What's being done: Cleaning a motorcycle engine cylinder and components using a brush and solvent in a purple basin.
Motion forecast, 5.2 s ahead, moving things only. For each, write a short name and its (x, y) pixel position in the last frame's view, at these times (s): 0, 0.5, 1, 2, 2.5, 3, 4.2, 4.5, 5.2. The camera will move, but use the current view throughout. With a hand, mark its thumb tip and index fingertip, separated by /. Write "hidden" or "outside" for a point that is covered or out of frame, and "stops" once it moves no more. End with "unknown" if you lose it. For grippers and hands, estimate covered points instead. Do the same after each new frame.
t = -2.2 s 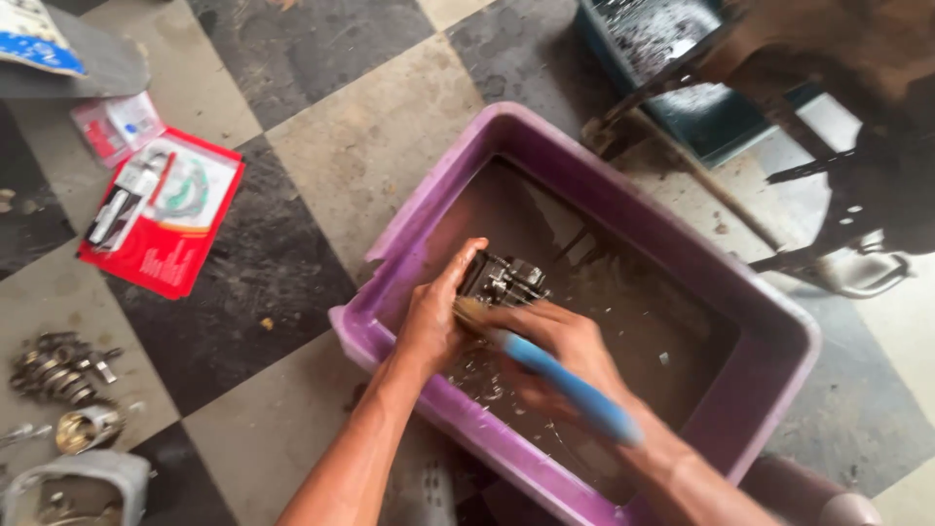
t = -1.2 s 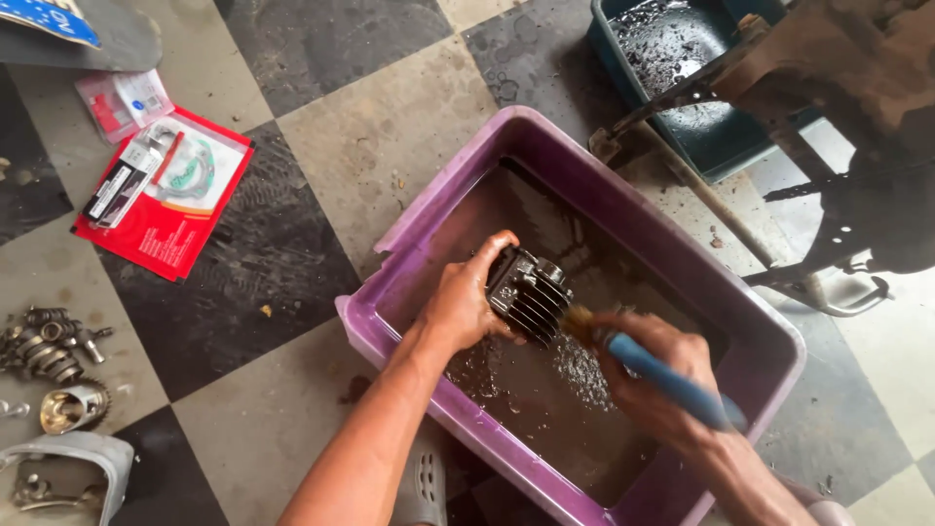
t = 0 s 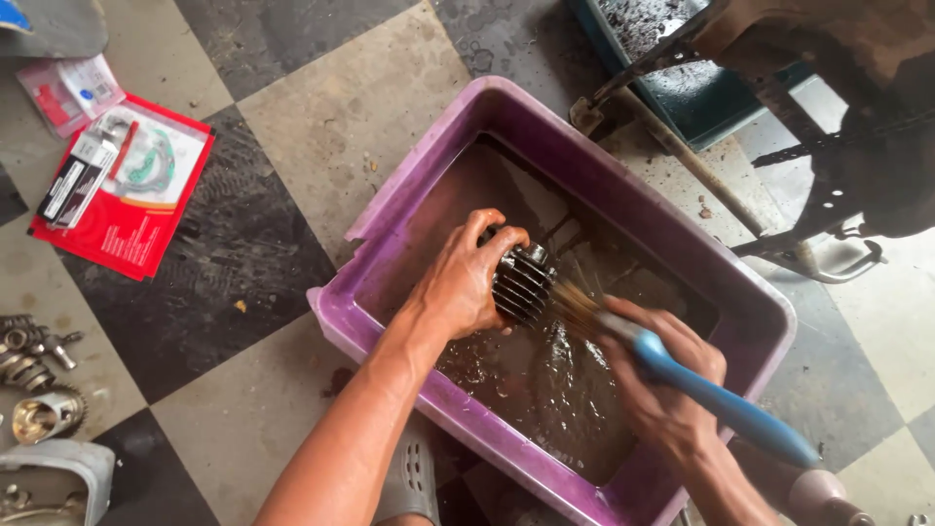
finned metal engine cylinder: (516, 281) (515, 267) (513, 281) (519, 283) (524, 285) (523, 283) (521, 309) (522, 303) (526, 301)
blue-handled paintbrush: (665, 365) (560, 315) (568, 329) (691, 361) (607, 309) (585, 301) (590, 322) (607, 358) (653, 391)
left hand: (509, 333)/(525, 238) (507, 290)/(526, 242) (507, 325)/(517, 242) (510, 339)/(522, 241) (511, 343)/(517, 209) (510, 332)/(521, 238) (500, 341)/(530, 222) (499, 350)/(531, 238) (510, 348)/(531, 249)
right hand: (616, 335)/(617, 299) (519, 307)/(510, 277) (549, 323)/(538, 300) (665, 347)/(681, 324) (554, 300)/(557, 270) (541, 282)/(543, 259) (576, 326)/(585, 318) (584, 335)/(586, 333) (589, 345)/(610, 325)

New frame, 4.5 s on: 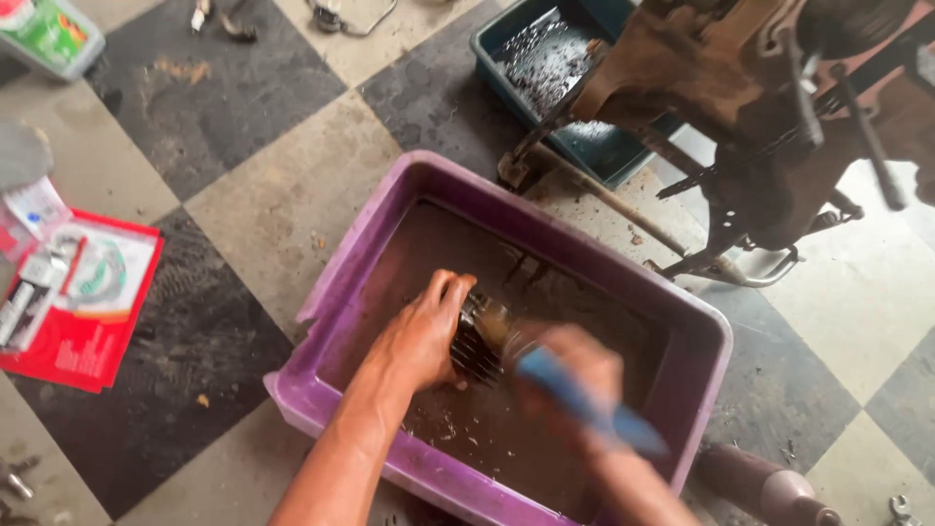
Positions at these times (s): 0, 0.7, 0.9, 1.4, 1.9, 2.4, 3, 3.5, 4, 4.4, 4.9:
finned metal engine cylinder: (475, 339) (478, 336) (487, 329) (481, 340) (488, 345) (495, 349) (486, 349) (478, 340) (488, 334) stops
blue-handled paintbrush: (552, 377) (589, 401) (572, 410) (640, 386) (632, 391) (649, 385) (621, 344) (491, 302) (530, 370) (537, 370) (534, 400)
left hand: (461, 386)/(474, 279) (471, 383)/(475, 289) (464, 387)/(474, 289) (475, 397)/(476, 270) (462, 355)/(504, 304) (503, 380)/(485, 313) (498, 399)/(469, 318) (502, 394)/(468, 300) (509, 383)/(469, 301) (507, 389)/(465, 304) (509, 396)/(465, 304)
right hand: (530, 360)/(530, 357) (530, 368)/(542, 347) (541, 391)/(534, 365) (630, 372)/(635, 335) (623, 384)/(619, 366) (602, 384)/(609, 360) (563, 339)/(562, 314) (491, 323)/(485, 292) (494, 361)/(495, 342) (514, 370)/(496, 340) (527, 401)/(514, 366)

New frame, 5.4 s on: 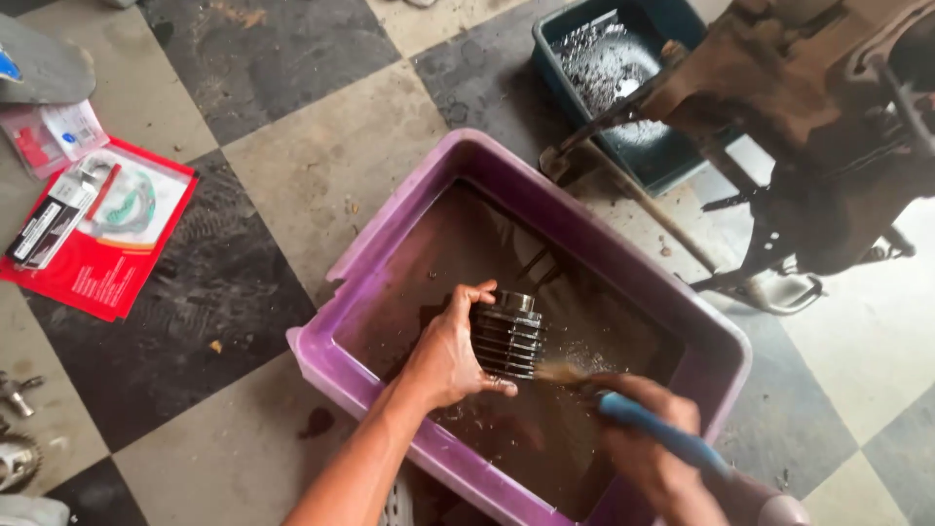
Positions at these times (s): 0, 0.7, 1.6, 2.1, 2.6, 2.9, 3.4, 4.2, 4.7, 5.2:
finned metal engine cylinder: (505, 336) (524, 348) (552, 382) (558, 384) (559, 383) (556, 387) (559, 383) (559, 387) (555, 386) (557, 394)
blue-handled paintbrush: (625, 411) (626, 439) (638, 423) (666, 406) (629, 424) (690, 389) (638, 400) (638, 399) (643, 398) (653, 441)
left hand: (513, 399)/(481, 302) (494, 363)/(530, 304) (536, 418)/(527, 282) (537, 393)/(541, 284) (507, 391)/(580, 321) (504, 397)/(569, 317) (506, 395)/(573, 318) (504, 394)/(570, 318) (541, 421)/(568, 323) (550, 439)/(565, 330)
right hand: (587, 403)/(590, 377) (610, 435)/(607, 409) (606, 406)/(597, 387) (663, 419)/(640, 377) (629, 428)/(618, 381) (677, 361)/(684, 338) (627, 388)/(614, 365) (629, 387)/(620, 370) (662, 382)/(660, 348) (629, 432)/(613, 392)

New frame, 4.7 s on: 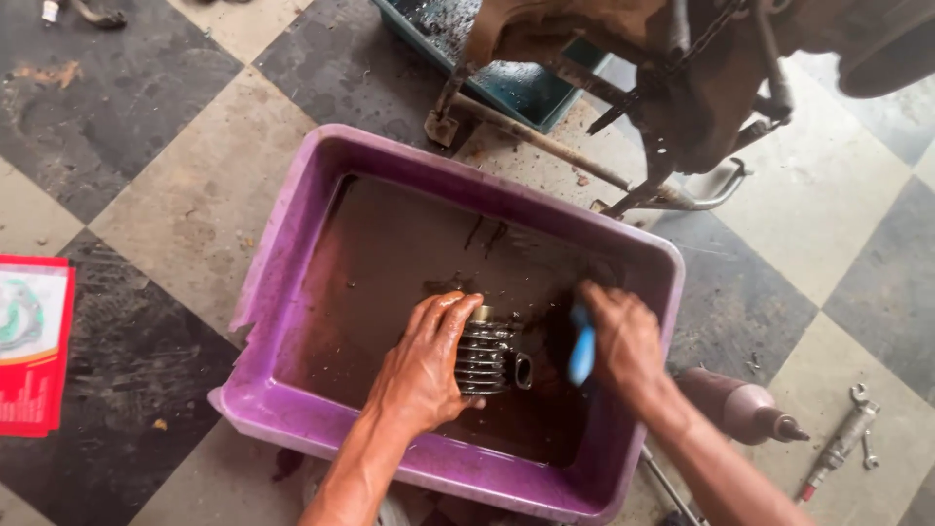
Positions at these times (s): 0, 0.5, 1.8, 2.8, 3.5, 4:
blue-handled paintbrush: (583, 336) (577, 382) (675, 400) (608, 407) (644, 387) (596, 378)
left hand: (481, 391)/(478, 291) (492, 406)/(475, 299) (502, 402)/(487, 298) (499, 381)/(479, 291) (498, 393)/(484, 292) (493, 378)/(472, 289)
right hand: (597, 315)/(587, 283) (555, 379)/(529, 347) (602, 368)/(618, 340) (563, 386)/(561, 358) (583, 377)/(592, 346) (555, 380)/(552, 352)

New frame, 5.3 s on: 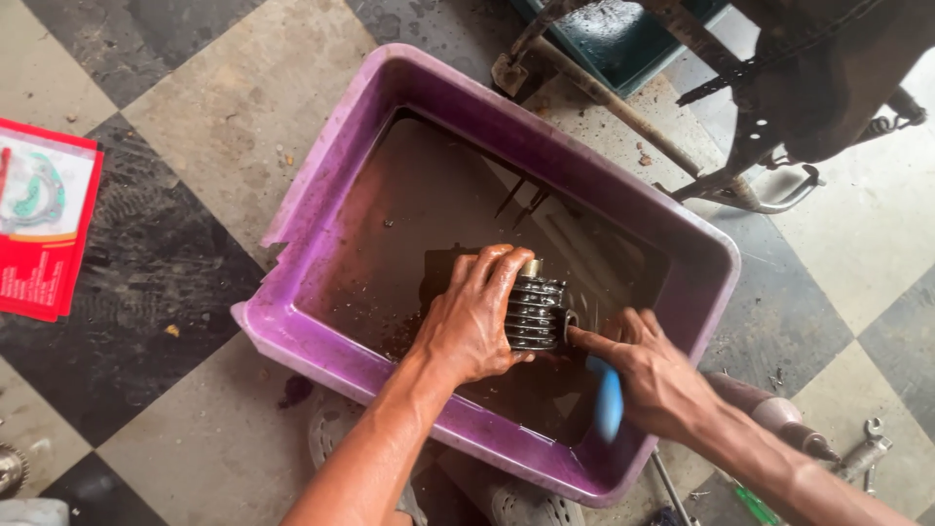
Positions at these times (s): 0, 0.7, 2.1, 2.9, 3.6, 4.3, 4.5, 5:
finned metal engine cylinder: (532, 311) (534, 313) (537, 312) (492, 330) stops
blue-handled paintbrush: (606, 389) (579, 383) (617, 372) (658, 386) (612, 396) (625, 392) (593, 391) (591, 369)
left hand: (529, 360)/(526, 251) (504, 338)/(529, 252) (521, 348)/(540, 267) (465, 361)/(512, 278) (471, 371)/(504, 300) (461, 371)/(498, 300) (486, 365)/(507, 299) (476, 360)/(505, 294)
right hand: (641, 368)/(572, 333) (600, 375)/(577, 337) (608, 373)/(609, 327) (597, 372)/(600, 345) (565, 389)/(554, 365) (584, 383)/(578, 352) (556, 361)/(578, 334) (537, 375)/(535, 343)

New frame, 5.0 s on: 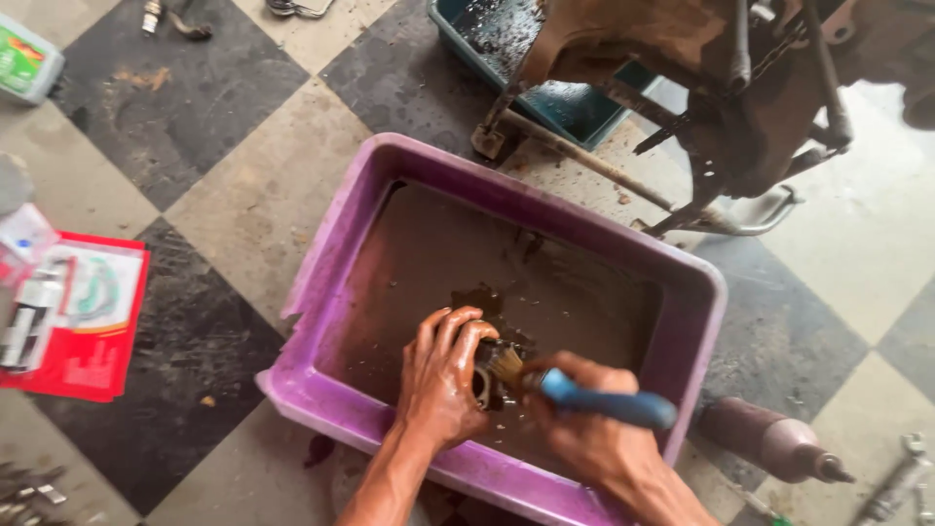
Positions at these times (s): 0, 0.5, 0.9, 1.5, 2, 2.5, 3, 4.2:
finned metal engine cylinder: (485, 370) (485, 368) (493, 369) (487, 367) (477, 363) (489, 350) (482, 355) (492, 333)
blue-handled paintbrush: (567, 393) (622, 420) (544, 424) (552, 413) (560, 387) (646, 414) (636, 388) (657, 391)
left hand: (471, 396)/(489, 332) (476, 397)/(491, 335) (469, 391)/(495, 336) (478, 389)/(486, 329) (541, 373)/(510, 294) (504, 358)/(460, 300) (500, 367)/(428, 308) (461, 341)/(448, 278)
right hand: (519, 403)/(515, 374) (558, 392)/(566, 362) (530, 422)/(532, 402) (518, 406)/(519, 388) (543, 415)/(536, 388) (603, 417)/(599, 381) (620, 381)/(629, 339) (603, 369)/(619, 341)

